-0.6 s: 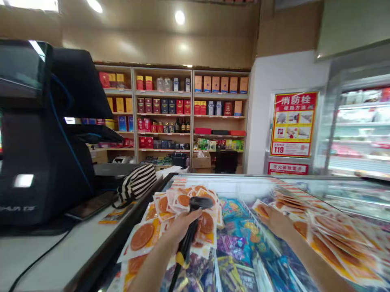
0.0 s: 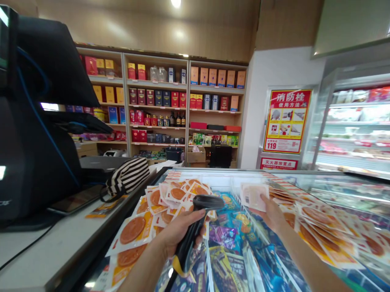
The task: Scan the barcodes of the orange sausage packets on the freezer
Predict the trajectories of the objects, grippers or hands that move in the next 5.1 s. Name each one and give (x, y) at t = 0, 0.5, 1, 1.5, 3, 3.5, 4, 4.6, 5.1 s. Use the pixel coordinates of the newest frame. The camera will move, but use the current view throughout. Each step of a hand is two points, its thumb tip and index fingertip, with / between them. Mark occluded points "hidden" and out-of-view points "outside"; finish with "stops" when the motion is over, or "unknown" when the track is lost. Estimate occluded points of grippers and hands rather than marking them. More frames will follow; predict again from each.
black and yellow barcode scanner: (195, 226) (200, 231) (200, 233) (199, 231) (164, 213) (191, 222) (198, 228) stops
orange sausage packet: (255, 196) (253, 195) (252, 197) (248, 199) (209, 194) (209, 194) (209, 194) hidden hidden
orange sausage packet: hidden hidden hidden hidden (261, 205) (250, 200) (248, 200) (245, 199) (245, 198)
left hand: (204, 209)/(207, 221) (209, 219)/(211, 228) (212, 230)/(210, 237) (210, 226)/(208, 234) (177, 196)/(173, 206) (200, 208)/(199, 219) (208, 216)/(211, 224) (207, 211)/(209, 221) (206, 210)/(210, 220)
right hand: (260, 196)/(257, 190) (260, 194)/(257, 189) (259, 194)/(256, 192) (254, 196)/(251, 193) (217, 200)/(218, 189) (256, 201)/(250, 196) unknown

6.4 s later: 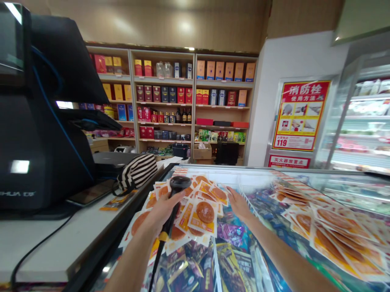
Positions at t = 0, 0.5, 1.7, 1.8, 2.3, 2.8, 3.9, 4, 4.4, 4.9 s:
black and yellow barcode scanner: (173, 204) (172, 206) (236, 242) (239, 243) (241, 240) (239, 244) (149, 249) (155, 247) (213, 245) (227, 248)
orange sausage packet: hidden hidden (285, 202) (277, 202) (272, 205) (272, 206) (217, 206) (217, 207) hidden hidden
orange sausage packet: hidden hidden hidden hidden hidden hidden hidden hidden (329, 235) (306, 225)
left hand: (186, 191)/(182, 200) (185, 192)/(181, 201) (250, 223)/(249, 235) (251, 224)/(251, 236) (253, 222)/(254, 235) (257, 232)/(253, 241) (167, 224)/(163, 233) (174, 225)/(169, 236) (228, 227)/(222, 238) (243, 233)/(238, 242)

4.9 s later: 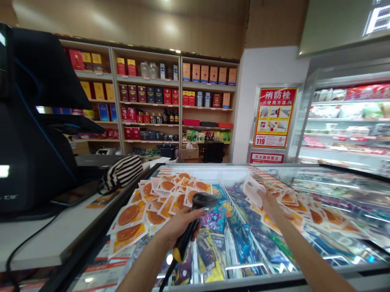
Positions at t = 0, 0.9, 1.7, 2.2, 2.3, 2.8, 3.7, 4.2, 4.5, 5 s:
black and yellow barcode scanner: (192, 221) (187, 219) (182, 217) (171, 213) (160, 214) (128, 225) (194, 222) (191, 219) (193, 212) (192, 212)
orange sausage packet: (260, 205) (232, 195) (233, 196) (228, 191) (221, 192) (193, 196) hidden hidden hidden hidden
orange sausage packet: hidden hidden hidden hidden hidden (272, 222) (278, 219) (241, 196) (233, 194) (231, 193)
left hand: (204, 210)/(201, 217) (199, 210)/(198, 218) (194, 210)/(192, 218) (183, 203)/(180, 213) (172, 202)/(168, 213) (144, 207)/(141, 216) (206, 211)/(204, 220) (201, 206)/(202, 215) (202, 200)/(202, 209) (202, 201)/(202, 210)

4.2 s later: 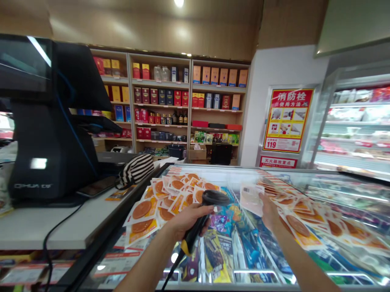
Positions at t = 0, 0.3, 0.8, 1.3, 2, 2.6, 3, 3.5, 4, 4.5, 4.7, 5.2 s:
black and yellow barcode scanner: (202, 217) (203, 211) (202, 211) (161, 211) (143, 222) (202, 219) (208, 213) (202, 214) (198, 214) (196, 213) (193, 210) (188, 210)
orange sausage packet: (252, 199) (243, 197) (241, 195) (216, 200) (187, 193) stops
orange sausage packet: (299, 227) (299, 227) (299, 227) (299, 227) (299, 227) (290, 226) (277, 200) (243, 196) stops
left hand: (212, 206)/(212, 214) (213, 201)/(212, 209) (213, 201)/(212, 210) (172, 200)/(168, 209) (156, 207)/(155, 216) (215, 209)/(211, 217) (221, 202)/(216, 210) (213, 201)/(213, 209) (211, 202)/(210, 210) (207, 200)/(207, 209) (204, 197)/(205, 206) (199, 197)/(200, 206)
right hand: (259, 195)/(255, 189) (252, 193)/(247, 188) (250, 192)/(245, 190) (213, 201)/(210, 193) (188, 193)/(187, 189) (281, 217)/(284, 219) (278, 200)/(274, 194) (250, 192)/(249, 186) (246, 191)/(245, 186) (249, 192)/(247, 187) stops

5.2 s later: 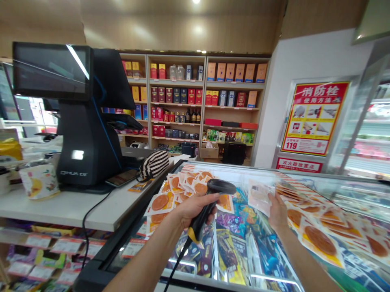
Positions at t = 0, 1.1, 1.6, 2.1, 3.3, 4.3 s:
black and yellow barcode scanner: (207, 207) (152, 206) (189, 207) (213, 211) (208, 209) (186, 196)
orange sausage packet: (261, 198) (203, 185) (205, 184) (205, 184) (205, 184) hidden
orange sausage packet: (320, 242) (320, 242) (320, 242) (301, 220) (257, 192) (250, 191)
left hand: (218, 194)/(219, 204) (166, 193)/(162, 203) (202, 197)/(197, 205) (227, 203)/(221, 214) (220, 198)/(219, 207) (198, 186)/(194, 194)
right hand: (270, 195)/(267, 190) (200, 185)/(196, 182) (265, 205)/(266, 196) (318, 232)/(312, 224) (268, 197)/(267, 195) (259, 195)/(258, 194)

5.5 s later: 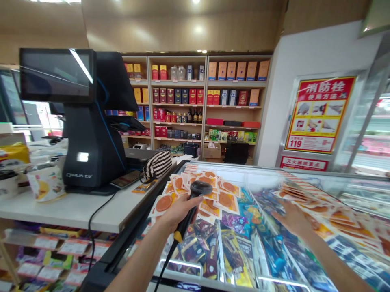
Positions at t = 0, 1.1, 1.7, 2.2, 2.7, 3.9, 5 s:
black and yellow barcode scanner: (191, 208) (213, 211) (212, 210) (203, 208) (196, 208) (160, 212) (214, 213)
orange sausage packet: (308, 221) (275, 197) (264, 195) (259, 195) (255, 193) (217, 183) hidden
orange sausage packet: hidden (304, 219) (304, 219) (304, 219) (304, 219) (304, 219) (265, 194)
left hand: (202, 197)/(198, 205) (225, 199)/(224, 207) (224, 199)/(222, 208) (215, 197)/(213, 206) (207, 197)/(205, 206) (174, 199)/(170, 210) (225, 201)/(224, 210)

